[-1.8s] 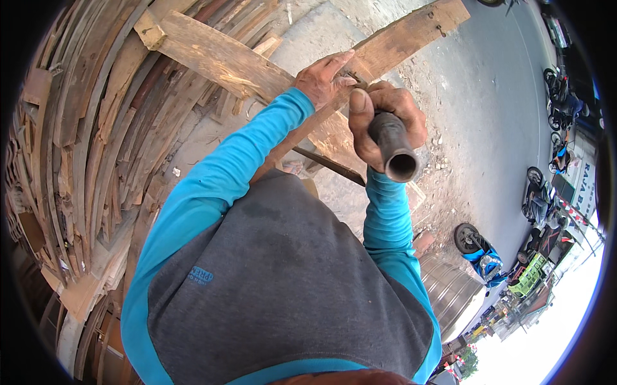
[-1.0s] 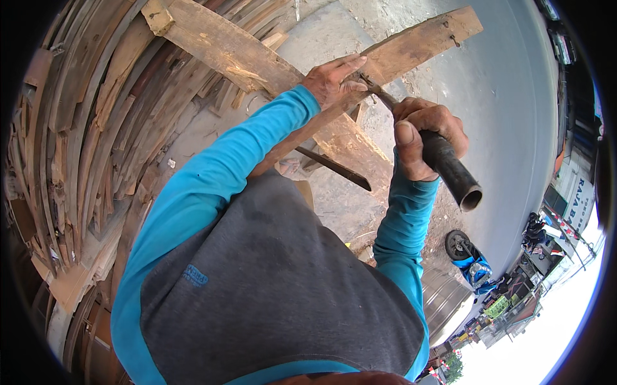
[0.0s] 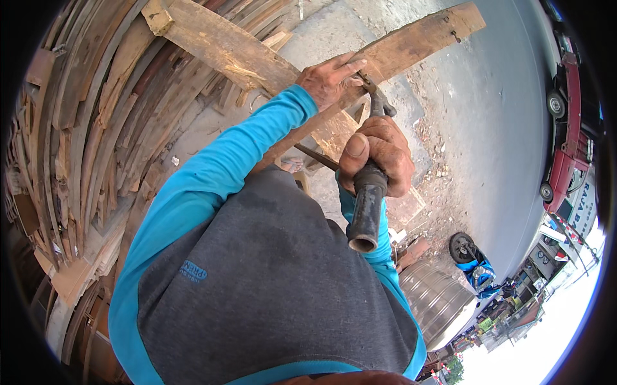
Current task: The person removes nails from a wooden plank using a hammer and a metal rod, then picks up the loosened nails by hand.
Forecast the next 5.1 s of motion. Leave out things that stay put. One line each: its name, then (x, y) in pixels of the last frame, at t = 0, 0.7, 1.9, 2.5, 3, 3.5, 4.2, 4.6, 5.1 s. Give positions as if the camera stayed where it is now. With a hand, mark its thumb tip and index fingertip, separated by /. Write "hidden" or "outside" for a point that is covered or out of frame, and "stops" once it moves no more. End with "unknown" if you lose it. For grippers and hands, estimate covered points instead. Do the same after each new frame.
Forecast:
claw hammer: (374, 154) (420, 123) (350, 195) (339, 159) (336, 145) (357, 148) (367, 147) (376, 151) (340, 115)
long wooden plank with nails: (310, 123) (305, 128) (260, 156) (267, 142) (270, 139) (269, 131) (264, 132) (263, 132) (272, 125)
left hand: (357, 84)/(367, 63) (342, 111)/(322, 52) (324, 165)/(355, 128) (283, 151)/(278, 101) (286, 148)/(279, 101) (282, 148)/(276, 99) (278, 149)/(271, 98) (277, 151)/(269, 100) (283, 146)/(279, 99)
right hand: (349, 132)/(362, 144) (443, 85)/(438, 104) (342, 197)/(332, 195) (346, 143)/(336, 145) (325, 136)/(321, 145) (334, 143)/(331, 149) (345, 142)/(341, 146) (346, 142)/(344, 141) (326, 119)/(332, 128)

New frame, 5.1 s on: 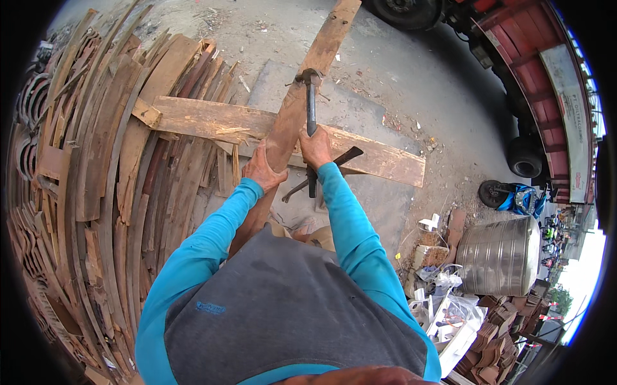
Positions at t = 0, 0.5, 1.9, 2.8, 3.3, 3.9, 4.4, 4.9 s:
claw hammer: (311, 123) (395, 216) (463, 171) (415, 159) (396, 158) (398, 161) (409, 163) (409, 163)
long wooden plank with nails: (270, 168) (241, 157) (218, 192) stops
ribbed metal pry rod: (318, 174) (318, 174) (318, 174) (318, 174) (313, 170) (339, 187) (335, 216) (303, 240)
left hand: (285, 171)/(264, 138) (264, 162)/(241, 141) (282, 173)/(275, 183) (368, 233)/(361, 238) (338, 176)/(312, 181) (355, 174)/(348, 178) (349, 207)/(344, 212) (309, 233)/(310, 242)
right hand: (304, 131)/(312, 136) (381, 219)/(388, 217) (454, 181)/(454, 181) (412, 161)/(409, 152) (400, 161)/(396, 152) (397, 165)/(394, 154) (359, 205)/(349, 192) (317, 243)/(306, 221)

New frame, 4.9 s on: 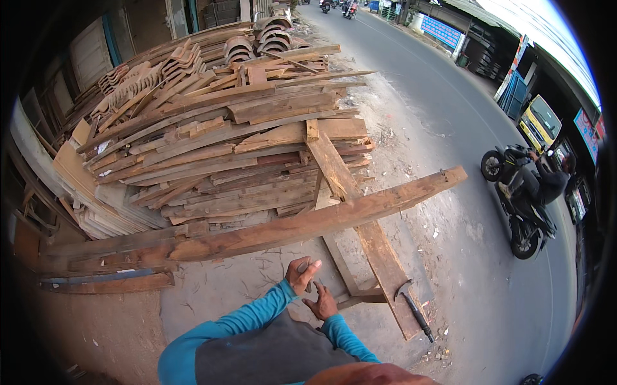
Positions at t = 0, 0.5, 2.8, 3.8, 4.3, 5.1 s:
ribbed metal pry rod: (305, 274) (244, 295) (199, 200) (368, 129) (420, 119) (376, 146)
small wooden block: hidden hidden (321, 147) (430, 199) (431, 199) (435, 188)
left hand: (318, 263)/(310, 274) (204, 309)/(239, 301) (135, 183)/(147, 189) (299, 74)/(317, 94) (408, 67)/(416, 91) (300, 122)/(324, 115)
right hand: (302, 300)/(315, 281) (273, 309)/(278, 308) (316, 155)/(327, 150) (429, 218)/(441, 205) (428, 217)/(441, 207) (432, 207)/(445, 199)

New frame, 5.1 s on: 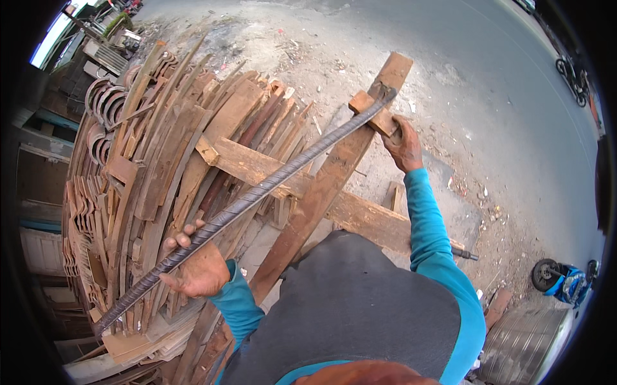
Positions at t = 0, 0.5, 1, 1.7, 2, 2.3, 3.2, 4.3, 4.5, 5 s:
ribbed metal pry rod: (241, 204) (191, 273) (226, 243) (281, 225) (277, 216) (285, 225) (290, 229) (266, 202) (280, 220) (277, 201)
small wooden block: (374, 114) (388, 120) (378, 114) (378, 119) (371, 120) (372, 122) (376, 121) (376, 128) (379, 128) (384, 119)
left hand: (162, 281)/(168, 244) (116, 325)/(132, 323) (193, 312)/(199, 298) (236, 281)/(227, 269) (227, 283)/(218, 277) (244, 277)/(237, 271) (254, 272)/(246, 267) (231, 263)/(215, 237) (255, 269)/(240, 248) (241, 264)/(223, 244)
right hand: (385, 139)/(395, 118) (389, 142)/(403, 119) (385, 132)/(398, 111) (381, 140)/(395, 117) (378, 141)/(390, 118) (380, 144)/(392, 124) (380, 142)/(394, 126) (386, 126)/(384, 131) (392, 124)/(386, 131) (387, 124)/(393, 118)

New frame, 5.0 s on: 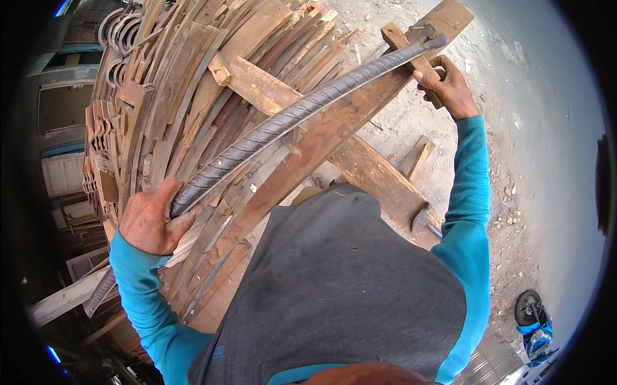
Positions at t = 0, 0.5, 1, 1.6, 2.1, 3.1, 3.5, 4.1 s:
ribbed metal pry rod: (246, 147) (256, 151) (267, 162) (258, 172) (274, 174) (324, 186) (304, 227) (295, 278)
small wooden block: (415, 64) (411, 57) (416, 58) (411, 54) (412, 56) (363, 59) (318, 135) (247, 254)
left hand: (194, 216)/(179, 194) (205, 209)/(193, 192) (227, 213)/(215, 193) (246, 204)/(234, 188) (254, 204)/(244, 191) (292, 240)/(289, 230) (284, 267)/(283, 264) (292, 300)/(289, 296)
right hand: (415, 71)/(427, 65) (413, 69)/(427, 66) (414, 73)/(428, 67) (412, 74)/(431, 47) (415, 72)/(432, 42) (392, 81)/(373, 51) (344, 146)/(323, 120) (260, 264)/(246, 250)

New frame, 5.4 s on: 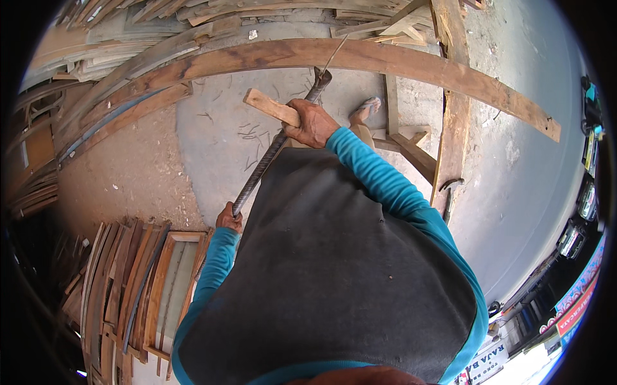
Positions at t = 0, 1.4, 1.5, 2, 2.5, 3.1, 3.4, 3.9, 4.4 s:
ribbed metal pry rod: (270, 156) (451, 74) (458, 73) (493, 63) (498, 65) (529, 62) (538, 66) (535, 69) (548, 73)
small wooden block: (274, 108) (497, 134) (500, 135) (512, 141) (517, 137) (522, 122) (530, 122) stops
left hand: (236, 211)/(236, 210) (382, 88)/(376, 69) (407, 75)/(403, 54) (475, 49)/(477, 30) (489, 58)/(486, 35) (540, 59)/(536, 30) (554, 64)/(552, 40) (544, 67)/(544, 46) (572, 80)/(567, 55)
right hand: (287, 129)/(291, 111) (483, 137)/(499, 145) (486, 139)/(502, 147) (499, 144)/(514, 151) (504, 147)/(522, 148) (512, 133)/(527, 130) (523, 129)/(535, 130) stops

